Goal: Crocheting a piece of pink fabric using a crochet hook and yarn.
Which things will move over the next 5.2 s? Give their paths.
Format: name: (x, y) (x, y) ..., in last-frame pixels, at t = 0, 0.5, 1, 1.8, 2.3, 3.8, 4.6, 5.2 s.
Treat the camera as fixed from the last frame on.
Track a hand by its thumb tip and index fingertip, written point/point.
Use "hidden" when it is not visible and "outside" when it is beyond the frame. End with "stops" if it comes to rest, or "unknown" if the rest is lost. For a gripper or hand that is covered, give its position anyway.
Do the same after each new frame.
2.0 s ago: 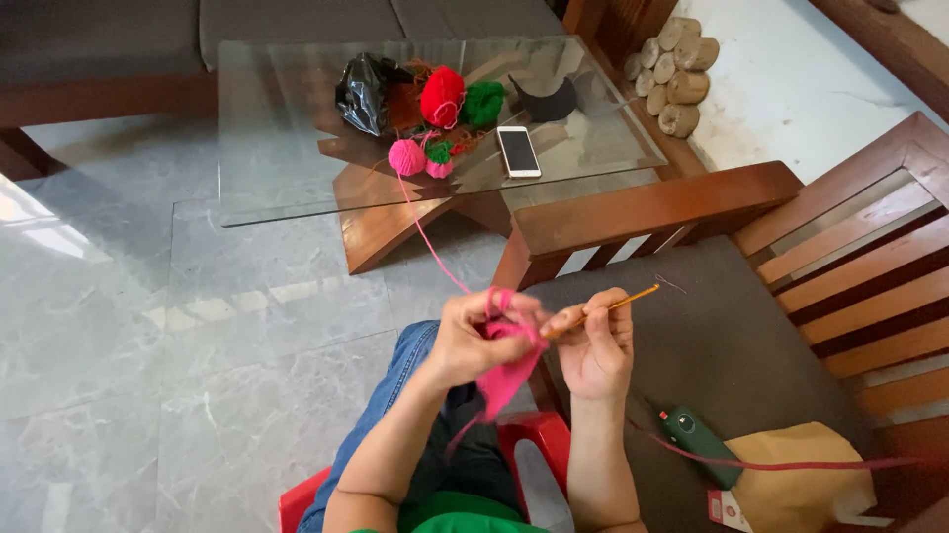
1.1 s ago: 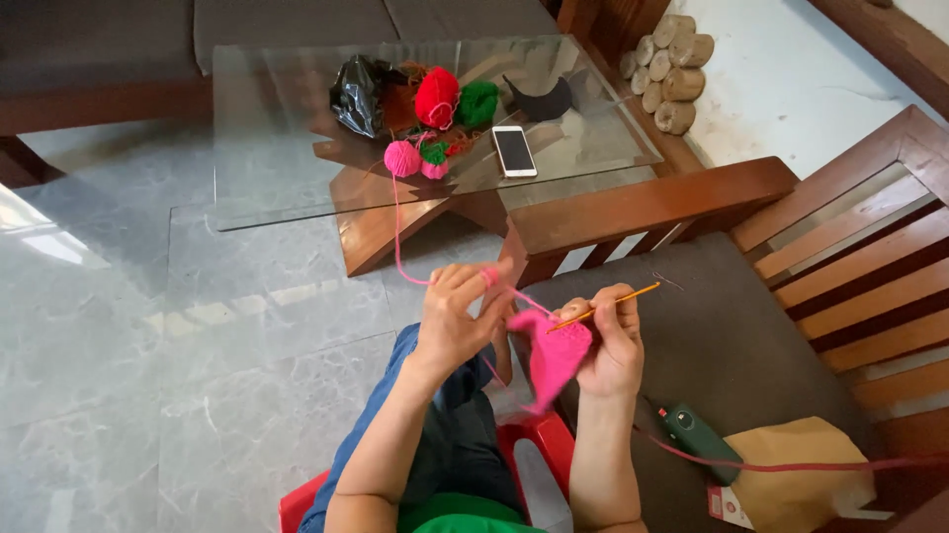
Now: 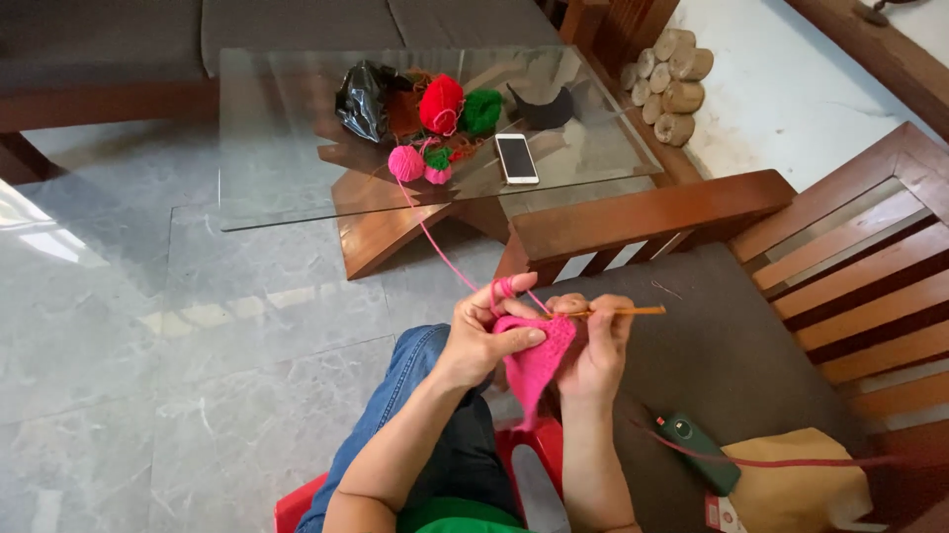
orange crochet hook: (605, 312) (612, 309) (607, 345) (582, 348) (606, 335) (580, 339) (600, 333) (594, 323)
pink crocheted fabric: (535, 355) (515, 361) (511, 355) (517, 348) (508, 365) (507, 358) (501, 371) (508, 377)
left hand: (545, 340)/(530, 274) (534, 341)/(532, 285) (527, 326)/(523, 282) (514, 316)/(506, 264) (518, 331)/(517, 292) (517, 335)/(477, 244) (519, 350)/(521, 275) (526, 352)/(530, 295)
right hand: (604, 311)/(595, 311) (609, 309)/(604, 311) (583, 331)/(581, 331) (557, 332)/(560, 328) (601, 328)/(595, 334) (568, 332)/(569, 332) (595, 331)/(597, 334) (593, 321)/(593, 325)

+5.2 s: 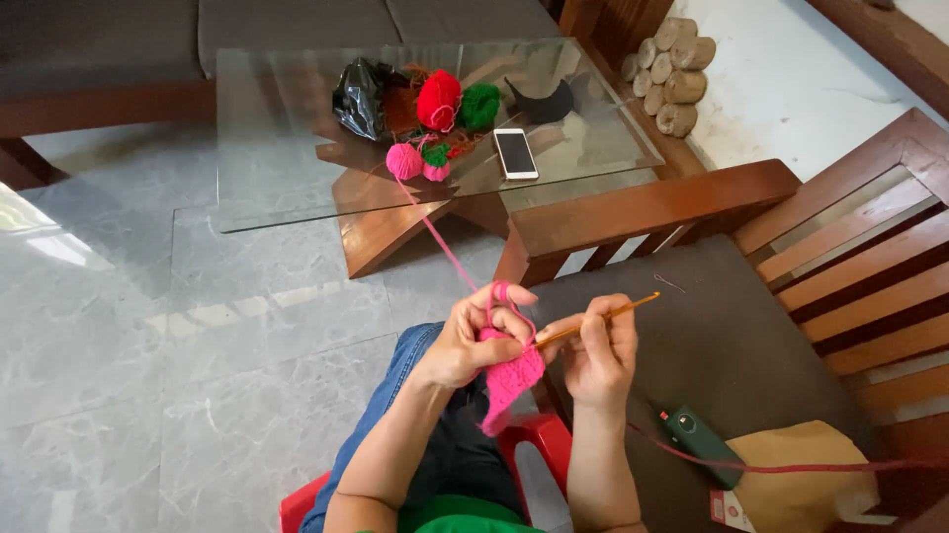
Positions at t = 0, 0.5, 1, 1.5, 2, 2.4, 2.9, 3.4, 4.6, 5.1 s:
orange crochet hook: (596, 320) (575, 327) (559, 329) (589, 336) (599, 348) (603, 354) (602, 349) (600, 327) (568, 339) (600, 307)
pink crocheted fabric: (510, 375) (519, 336) (515, 359) (514, 353) (496, 374) (476, 407) (470, 417) (501, 385) (525, 348) (527, 353)
left hand: (527, 349)/(531, 292) (535, 320)/(464, 246) (530, 325)/(475, 245) (521, 315)/(468, 241) (511, 334)/(504, 265) (510, 378)/(551, 324) (508, 380)/(548, 341) (527, 369)/(533, 316) (536, 319)/(511, 267) (537, 339)/(531, 285)
right hand: (595, 317)/(595, 322) (560, 319)/(564, 317) (539, 324)/(543, 321) (569, 327)/(570, 325) (587, 346)/(581, 342) (598, 359)/(591, 354) (605, 356)/(594, 350) (603, 326)/(596, 326) (551, 319)/(548, 309) (608, 304)/(599, 307)

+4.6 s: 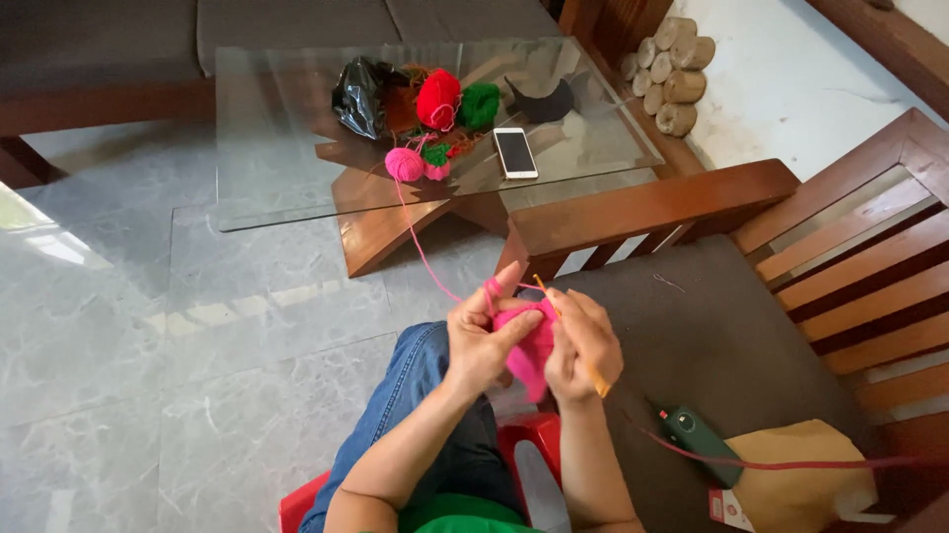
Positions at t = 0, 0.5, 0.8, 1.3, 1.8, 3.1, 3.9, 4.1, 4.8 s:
orange crochet hook: (571, 335) (602, 303) (612, 308) (615, 321) (578, 357) (564, 313) (576, 302) (567, 321) (602, 322)
left hand: (539, 315)/(514, 263) (540, 335)/(534, 281) (532, 336)/(532, 286) (533, 336)/(533, 292) (535, 310)/(523, 275) (529, 320)/(509, 277) (546, 349)/(461, 233) (537, 317)/(455, 237) (529, 334)/(475, 235)
right hand: (554, 315)/(551, 305) (610, 300)/(602, 303) (619, 306)/(614, 309) (612, 316)/(609, 323) (558, 334)/(565, 330) (557, 307)/(555, 315) (577, 295)/(580, 303) (558, 307)/(553, 319) (600, 318)/(596, 323)

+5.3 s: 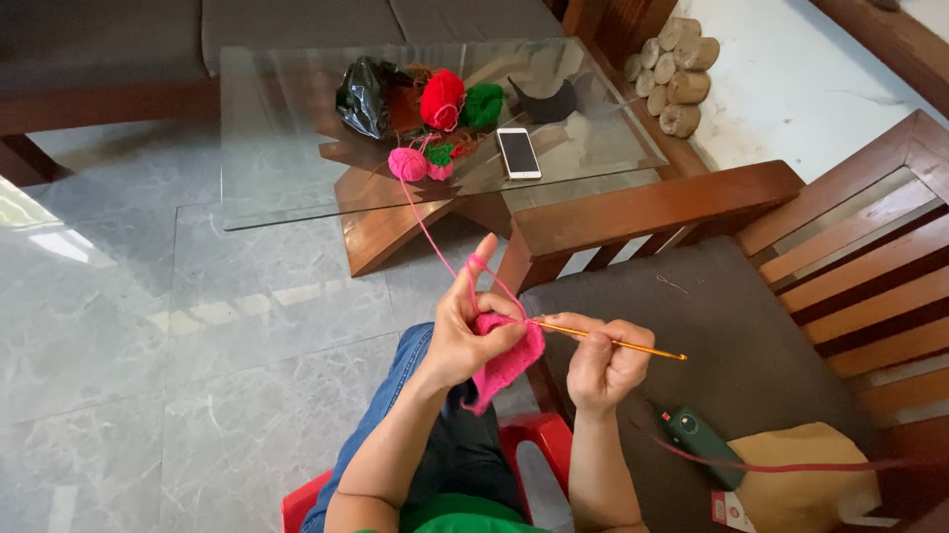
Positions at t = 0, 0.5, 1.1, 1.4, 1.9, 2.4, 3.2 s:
orange crochet hook: (608, 339) (594, 315) (558, 324) (563, 314) (602, 320) (598, 331) (540, 300)
pink crocheted fabric: (507, 357) (507, 377) (517, 346) (523, 345) (510, 347) (477, 401) (508, 346)
left hand: (526, 332)/(488, 241) (527, 360)/(533, 276) (537, 318)/(476, 248) (522, 318)/(471, 246) (524, 319)/(492, 243) (514, 362)/(550, 311) (514, 311)/(504, 274)
right hand: (601, 330)/(598, 338) (596, 310)/(594, 313) (540, 320)/(550, 320) (559, 310)/(554, 310) (606, 317)/(600, 314) (599, 332)/(593, 331) (544, 297)/(540, 302)

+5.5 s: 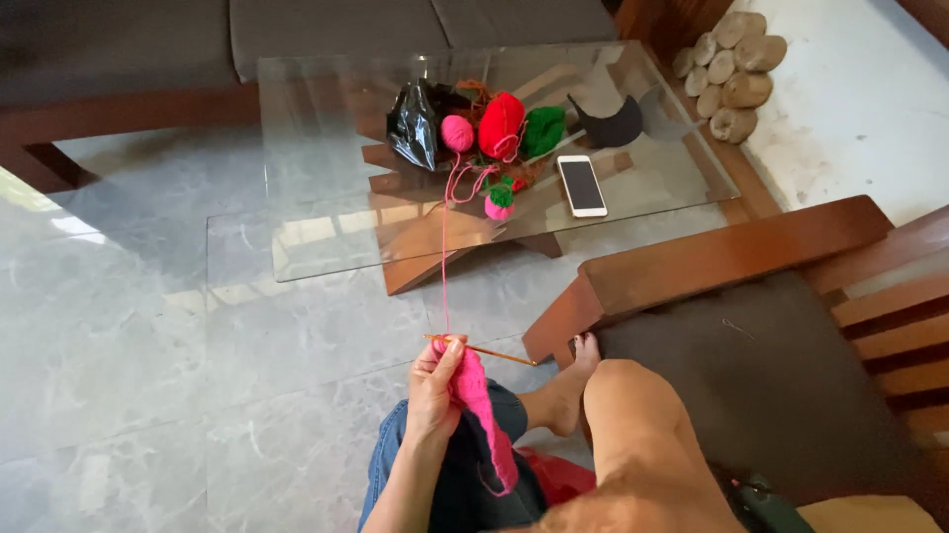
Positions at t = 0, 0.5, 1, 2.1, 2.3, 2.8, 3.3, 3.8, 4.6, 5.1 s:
orange crochet hook: (482, 349) (500, 249) (535, 275) (680, 402) (694, 396) (644, 420) (664, 428) (650, 443) (686, 427) (643, 487)
pink crocheted fabric: (482, 407) (505, 306) (530, 329) (620, 414) (618, 448) (588, 434) (607, 431) (601, 434) (590, 457) (583, 436)
left hand: (456, 344)/(460, 339) (476, 245)/(475, 256) (512, 267)/(508, 278) (630, 393)/(613, 346) (621, 423)/(624, 356) (588, 391)/(576, 339) (632, 408)/(586, 344) (627, 415)/(591, 358) (605, 451)/(601, 401) (601, 419)/(583, 387)

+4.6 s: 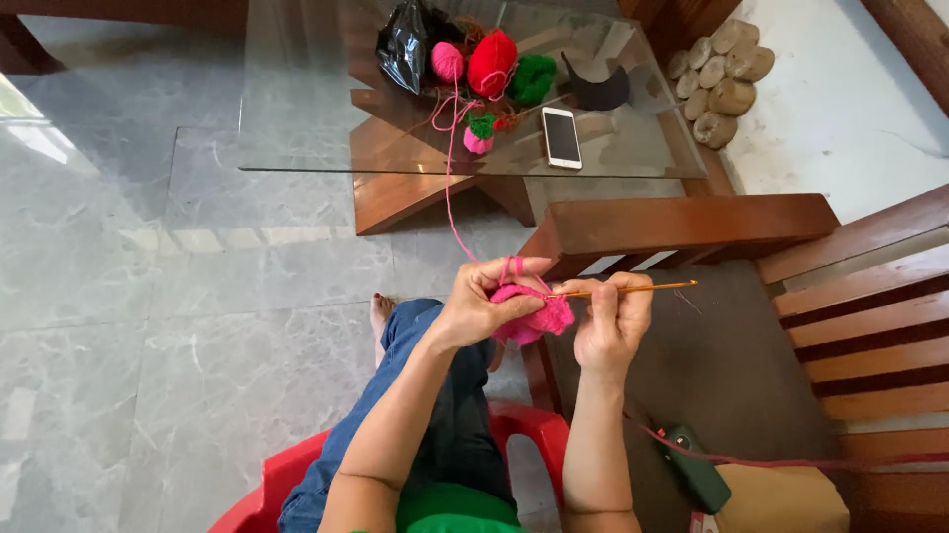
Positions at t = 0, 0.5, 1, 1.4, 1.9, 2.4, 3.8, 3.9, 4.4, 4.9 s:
orange crochet hook: (621, 290) (574, 332) (617, 325) (609, 296) (641, 299) (702, 339) (607, 325) (607, 328) (597, 325) (591, 310)
pink crocheted fabric: (531, 312) (528, 290) (531, 329) (534, 324) (578, 345) (627, 425) (546, 326) (546, 330) (539, 321) (542, 341)
left hand: (546, 306)/(548, 259) (547, 285)/(534, 249) (545, 300)/(537, 242) (545, 299)/(538, 266) (543, 313)/(542, 268) (507, 289)/(502, 315) (568, 316)/(476, 227) (569, 320)/(478, 228) (561, 316)/(467, 230) (551, 326)/(482, 221)
right hand: (608, 285)/(609, 292) (551, 302)/(554, 289) (592, 309)/(584, 301) (603, 292)/(601, 295) (628, 297)/(629, 303) (676, 370)/(689, 374) (584, 311)/(586, 313) (586, 313)/(589, 313) (572, 311)/(580, 313) (586, 305)/(582, 308)

